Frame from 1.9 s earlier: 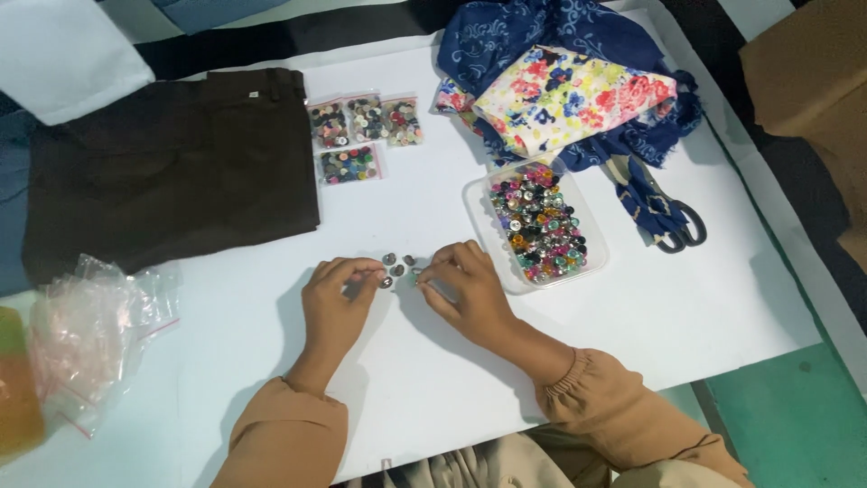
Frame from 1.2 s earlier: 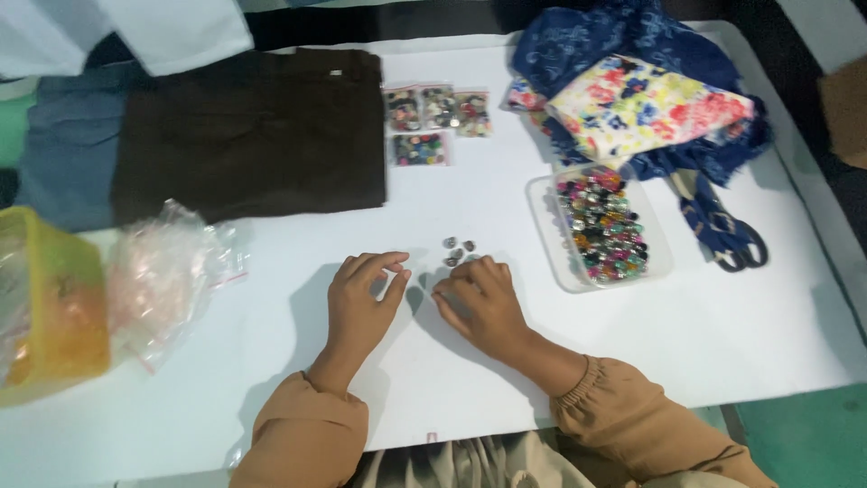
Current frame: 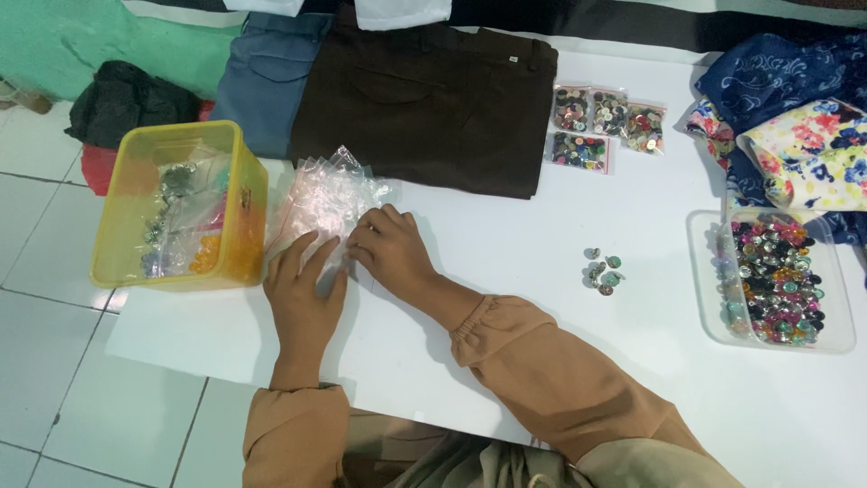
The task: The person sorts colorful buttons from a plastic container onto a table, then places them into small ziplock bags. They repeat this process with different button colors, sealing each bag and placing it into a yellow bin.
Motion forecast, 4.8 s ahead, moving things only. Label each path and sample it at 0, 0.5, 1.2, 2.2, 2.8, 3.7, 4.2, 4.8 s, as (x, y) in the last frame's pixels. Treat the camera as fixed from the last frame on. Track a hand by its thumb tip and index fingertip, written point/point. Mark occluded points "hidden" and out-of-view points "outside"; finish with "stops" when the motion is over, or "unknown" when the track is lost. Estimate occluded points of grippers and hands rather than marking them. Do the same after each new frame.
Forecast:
small clear ziplock bag: hidden (405, 248) (563, 234) stops
left hand: (341, 267)/(334, 241) (390, 260)/(382, 258) (552, 219)/(549, 229) (577, 254)/(580, 222) (581, 260)/(573, 216) (586, 256)/(568, 206) stops
right hand: (350, 245)/(353, 244) (432, 241)/(433, 241) (591, 222)/(586, 218) (582, 247)/(580, 232) (627, 250)/(614, 236) (606, 251)/(593, 245) (593, 245)/(585, 235) (614, 259)/(598, 249)

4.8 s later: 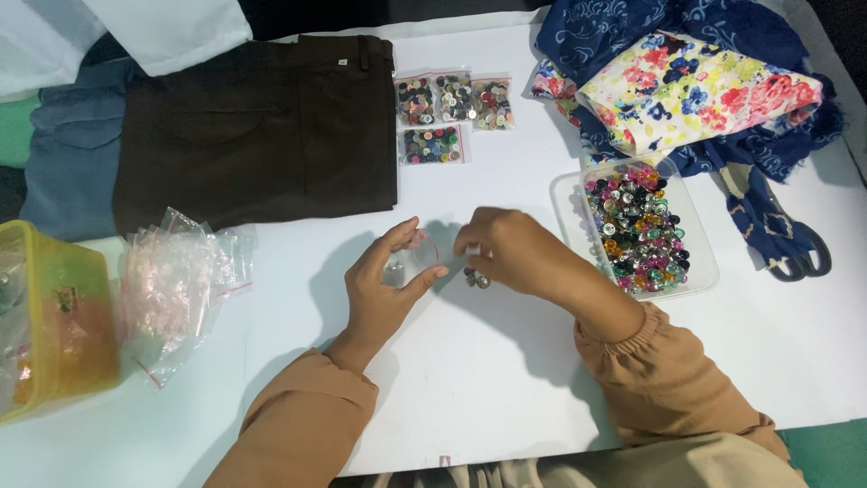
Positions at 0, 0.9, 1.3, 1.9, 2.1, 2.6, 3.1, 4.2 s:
gray-green shiny button: (470, 281) (470, 281) (470, 281) (470, 281) (473, 286) (446, 253) hidden hidden
right hand: (476, 258)/(459, 251) (467, 234)/(459, 229) (440, 251)/(432, 246) (483, 279)/(466, 278) (481, 282)/(470, 288) (452, 257)/(443, 247) (456, 244)/(449, 233) (496, 290)/(484, 282)

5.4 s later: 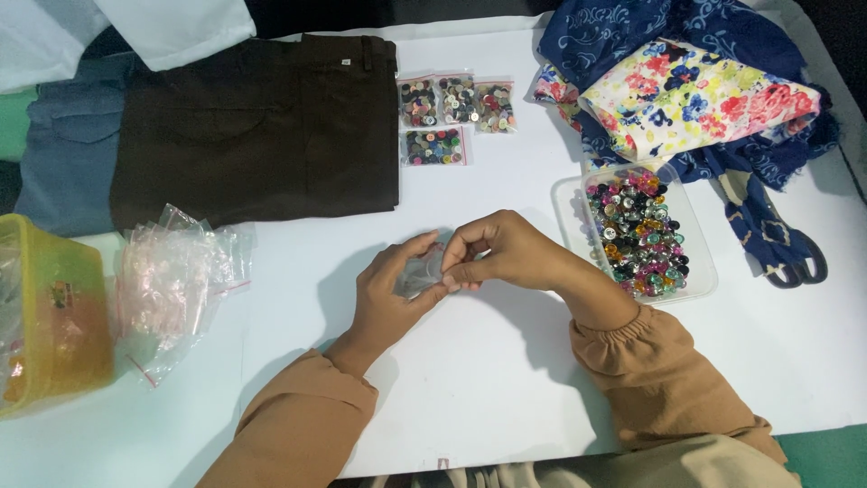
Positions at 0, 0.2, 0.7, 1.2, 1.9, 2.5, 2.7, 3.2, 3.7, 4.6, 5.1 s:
small clear ziplock bag: (421, 270) (421, 270) (424, 270) (423, 264) (239, 291) outside outside outside hidden hidden hidden
left hand: (450, 280)/(430, 234) (453, 282)/(432, 233) (452, 282)/(428, 233) (444, 270)/(426, 225) (250, 292)/(243, 283) outside outside outside (175, 254)/(183, 227) (614, 234)/(615, 231) (606, 231)/(607, 238)
right hand: (445, 285)/(447, 277) (442, 281)/(445, 274) (434, 265)/(434, 253) (451, 262)/(426, 255) (254, 282)/(250, 262) outside outside (12, 267)/(9, 273) (269, 276)/(257, 274) (677, 236)/(668, 221) (644, 243)/(639, 224)

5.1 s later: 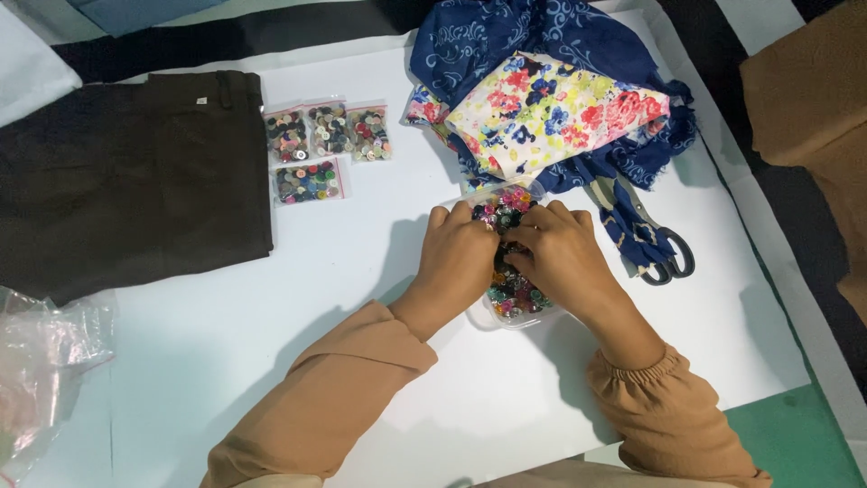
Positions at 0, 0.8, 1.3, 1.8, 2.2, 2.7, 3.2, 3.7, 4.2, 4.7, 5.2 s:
silver button: hidden (495, 253) (485, 258) (368, 328) (370, 340) stops
silver button: hidden (513, 235) (505, 230) (382, 326) (374, 356) stops
silver button: hidden hidden hidden hidden hidden hidden hidden hidden (377, 281) (358, 323) (379, 315)
silver button: hidden hidden hidden hidden hidden hidden hidden hidden (465, 275) (369, 322) (388, 322)
left hand: (482, 252)/(484, 258) (495, 248)/(492, 250) (482, 259)/(478, 263) (369, 324)/(362, 330) (365, 344)/(360, 334) (483, 309)/(488, 301) (501, 266)/(508, 253) (501, 253)/(512, 243) (371, 288)/(377, 278) (348, 321)/(354, 315) (339, 314)/(345, 301)
right hand: (517, 260)/(512, 242) (512, 240)/(511, 232) (506, 232)/(505, 225) (397, 318)/(392, 314) (424, 295)/(418, 283) (533, 272)/(528, 258) (530, 273)/(527, 253) (523, 259)/(521, 254) (468, 277)/(471, 274) (384, 321)/(383, 316) (474, 266)/(469, 256)

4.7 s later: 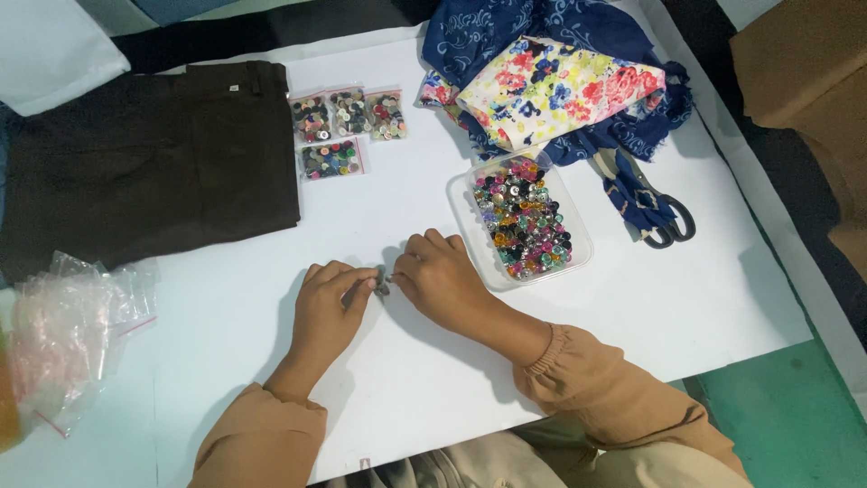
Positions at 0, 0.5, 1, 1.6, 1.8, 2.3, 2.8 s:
silver button: (378, 281) (398, 271) hidden hidden hidden hidden hidden
dark shiny button: hidden hidden hidden hidden hidden (523, 188) (476, 216)
left hand: (368, 280)/(374, 276) (361, 269)/(367, 258) (493, 224)/(503, 209) (509, 201)/(517, 188) (512, 201)/(518, 190) (514, 194)/(525, 183) (470, 224)/(480, 211)
right hand: (402, 278)/(401, 274) (485, 221)/(480, 211) (555, 201)/(544, 190) (537, 206)/(537, 194) (539, 201)/(538, 192) (542, 196)/(539, 182) (538, 186)/(535, 178)

